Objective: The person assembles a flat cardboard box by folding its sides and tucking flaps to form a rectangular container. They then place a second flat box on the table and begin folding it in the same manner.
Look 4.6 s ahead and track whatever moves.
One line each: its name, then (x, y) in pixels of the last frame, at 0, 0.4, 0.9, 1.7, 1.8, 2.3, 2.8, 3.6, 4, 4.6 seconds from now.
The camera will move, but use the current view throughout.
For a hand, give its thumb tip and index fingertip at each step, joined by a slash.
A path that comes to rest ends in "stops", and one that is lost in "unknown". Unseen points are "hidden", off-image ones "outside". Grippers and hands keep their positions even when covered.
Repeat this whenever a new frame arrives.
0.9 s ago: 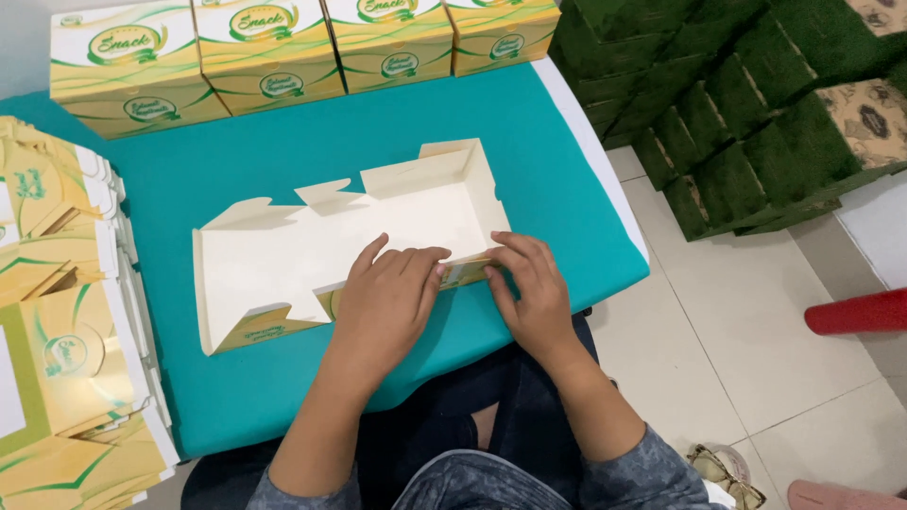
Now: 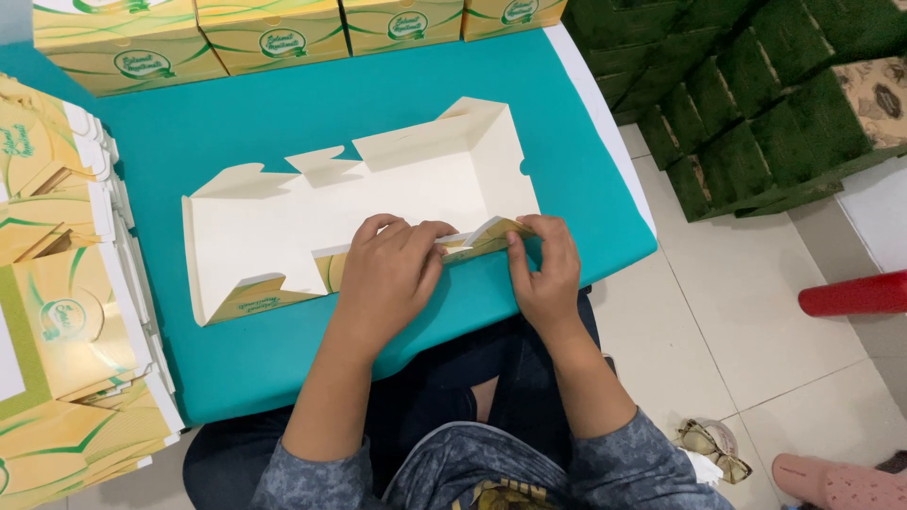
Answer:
yellow cardboard snack box with white interior: (366, 213) (355, 214) (349, 215) (349, 215) (344, 213) (344, 196) (389, 178) (408, 173) (373, 192) (348, 140)
left hand: (438, 248)/(448, 234) (440, 247)/(448, 233) (452, 244)/(451, 236) (344, 286)/(338, 275) (369, 279)/(357, 270) (414, 251)/(421, 246) (416, 245)/(428, 238) (414, 253)/(415, 250) (339, 265)/(334, 240) (369, 244)/(339, 187)
right hand: (513, 232)/(516, 219) (508, 227)/(483, 218) (491, 242)/(467, 228) (488, 238)/(466, 223) (489, 238)/(465, 226) (487, 240)/(464, 230) (488, 240)/(465, 228) (539, 228)/(550, 190) (509, 244)/(496, 212) (406, 198)/(372, 159)

